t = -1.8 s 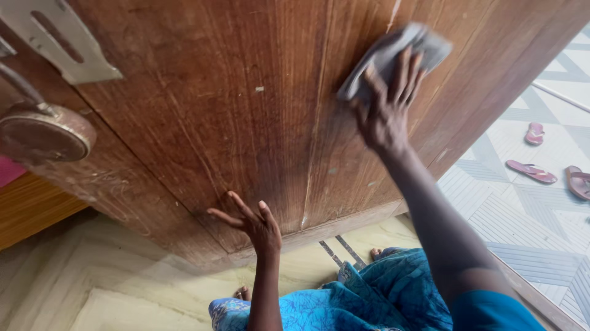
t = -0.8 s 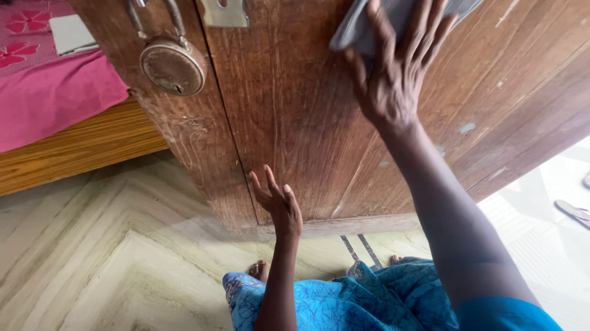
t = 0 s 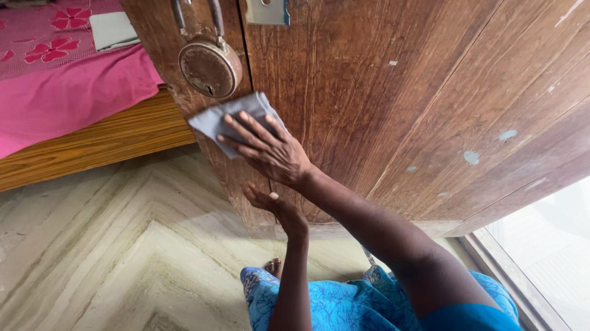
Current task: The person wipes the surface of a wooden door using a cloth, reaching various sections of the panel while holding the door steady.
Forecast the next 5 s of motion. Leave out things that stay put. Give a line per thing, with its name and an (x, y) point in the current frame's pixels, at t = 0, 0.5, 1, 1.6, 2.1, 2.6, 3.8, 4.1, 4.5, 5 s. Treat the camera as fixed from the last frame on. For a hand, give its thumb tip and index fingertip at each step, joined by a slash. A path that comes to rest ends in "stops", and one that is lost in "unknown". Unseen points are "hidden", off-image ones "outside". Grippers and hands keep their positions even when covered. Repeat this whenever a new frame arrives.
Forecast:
grey folded cloth: (236, 121) (316, 207) (412, 70) outside (483, 193) (403, 110) (436, 159) (432, 162) (456, 210) (424, 162)
left hand: (270, 194)/(247, 183) (287, 188)/(267, 167) (310, 187)/(282, 164) (308, 184)/(276, 165) (309, 185)/(278, 164) (306, 189)/(279, 167) (301, 177)/(266, 168) (298, 178)/(265, 168) (299, 176)/(265, 168) (326, 190)/(298, 169)
right hand: (244, 160)/(225, 139) (304, 224)/(290, 214) (376, 118)/(377, 87) outside (521, 182)/(484, 177) (364, 153)/(376, 121) (401, 179)/(430, 163) (412, 180)/(427, 167) (471, 203)/(454, 191) (399, 181)/(417, 162)

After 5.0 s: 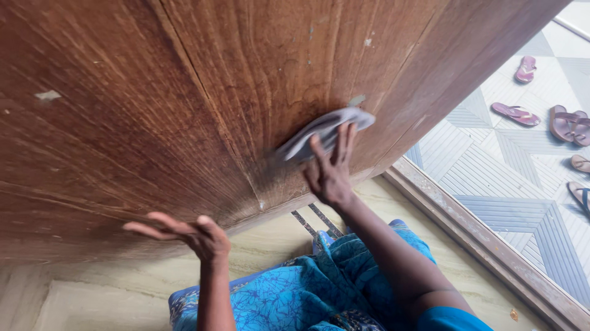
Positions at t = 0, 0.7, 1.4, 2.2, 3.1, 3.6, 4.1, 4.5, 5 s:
grey folded cloth: (324, 132) (236, 191) (192, 133) (325, 123) (492, 20) (367, 122) (244, 187) outside (288, 151)
left hand: (202, 222)/(148, 215) (273, 211)/(264, 186) (248, 152)/(229, 125) (341, 151)/(362, 131) (496, 31)/(535, 12) (357, 141)/(386, 127) (256, 210)/(269, 183) (350, 13)/outside (303, 165)/(307, 144)
right hand: (303, 163)/(313, 138) (318, 155)/(358, 123) (325, 163)/(358, 120) (342, 151)/(405, 112) (344, 162)/(386, 132) (371, 141)/(375, 139) (372, 134)/(381, 132) (348, 130)/(383, 127) (347, 130)/(382, 129)

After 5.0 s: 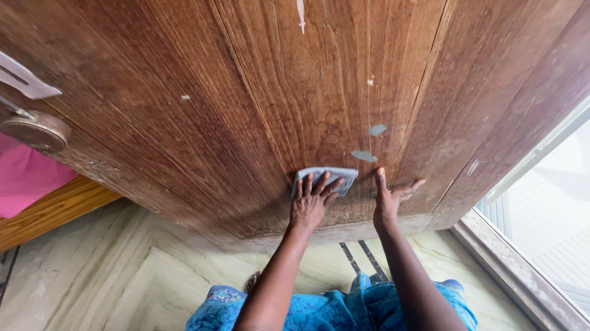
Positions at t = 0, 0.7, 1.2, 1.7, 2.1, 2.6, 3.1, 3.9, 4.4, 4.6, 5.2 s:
grey folded cloth: (324, 181) (204, 92) (266, 146) (257, 170) (137, 106) (128, 165) (244, 205) (305, 202) (428, 164) (483, 172) (354, 191)
left hand: (337, 196)/(341, 178) (254, 116)/(215, 76) (301, 160)/(274, 142) (289, 177)/(265, 163) (188, 110)/(122, 88) (145, 160)/(107, 163) (257, 203)/(229, 206) (318, 224)/(311, 202) (286, 212)/(256, 197) (273, 204)/(232, 194) (276, 203)/(237, 197)
right hand: (380, 174)/(423, 182) (379, 171)/(423, 181) (378, 170)/(420, 179) (385, 171)/(426, 178) (385, 174)/(426, 178) (386, 172)/(430, 178) (382, 173)/(428, 183) (306, 227)/(303, 204) (408, 172)/(450, 158) (478, 167)/(514, 166) (331, 210)/(332, 189)

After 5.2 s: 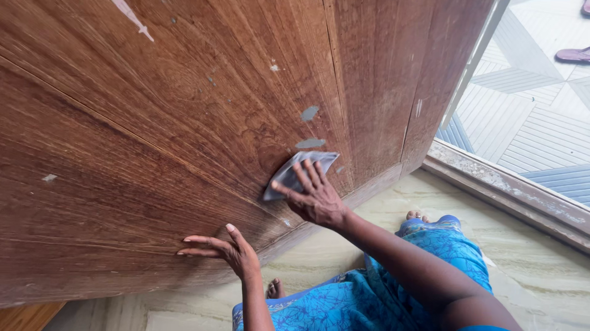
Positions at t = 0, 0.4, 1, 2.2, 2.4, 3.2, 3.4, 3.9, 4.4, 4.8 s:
grey folded cloth: (301, 174) (359, 103) (347, 125) (294, 172) (278, 175) (244, 222) (157, 194) (161, 243) (51, 249) (232, 232)
left hand: (228, 224)/(183, 238) (233, 223)/(186, 236) (240, 220)/(190, 235) (234, 224)/(192, 226) (224, 235)/(183, 235) (182, 265)/(156, 257) (175, 266)/(154, 253) (116, 312)/(117, 289) (117, 313)/(120, 292) (130, 300)/(133, 266)
right hand: (287, 203)/(276, 183) (328, 132)/(353, 98) (315, 157)/(340, 120) (286, 201)/(281, 166) (272, 207)/(259, 177) (259, 233)/(228, 238) (180, 216)/(132, 227) (186, 259)/(148, 262) (90, 271)/(29, 278) (248, 237)/(224, 248)

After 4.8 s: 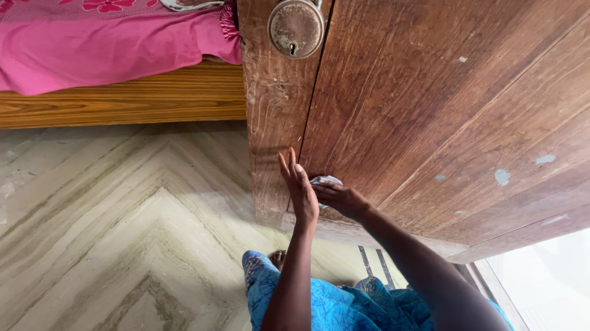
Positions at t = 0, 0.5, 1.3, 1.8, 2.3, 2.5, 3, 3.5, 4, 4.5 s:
grey folded cloth: (324, 187) outside outside outside (453, 215) (522, 176) (411, 177) (502, 193) (463, 174) (496, 107)
left hand: (295, 167)/(288, 147) (345, 165)/(310, 144) (338, 163)/(300, 147) (337, 164)/(295, 151) (340, 162)/(298, 147) (340, 164)/(299, 148) (341, 161)/(304, 146) (345, 166)/(309, 159) (449, 221)/(455, 195) (498, 142)/(499, 97)
right hand: (330, 200)/(311, 193) (473, 53)/outside outside outside (476, 210)/(445, 200) (541, 169)/(536, 177) (393, 189)/(400, 168) (500, 190)/(510, 194) (447, 185)/(472, 169) (458, 176)/(499, 169)

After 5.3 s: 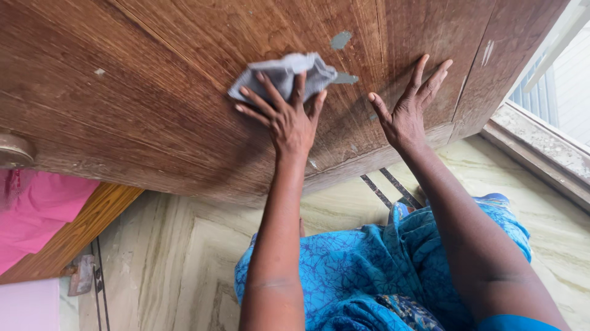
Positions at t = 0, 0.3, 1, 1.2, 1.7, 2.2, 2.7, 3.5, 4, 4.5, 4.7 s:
grey folded cloth: (282, 79) (296, 159) (197, 85) (144, 45) (172, 77) (265, 137) (259, 167) (310, 202) stops
left hand: (327, 96)/(300, 70) (323, 172)/(309, 152) (143, 28)/outside (166, 35)/(102, 9) (238, 88)/(180, 60) (298, 151)/(278, 143) (240, 159)/(232, 155) (314, 214)/(308, 210) (330, 234)/(331, 226) (333, 231)/(333, 219) (336, 233)/(331, 221)

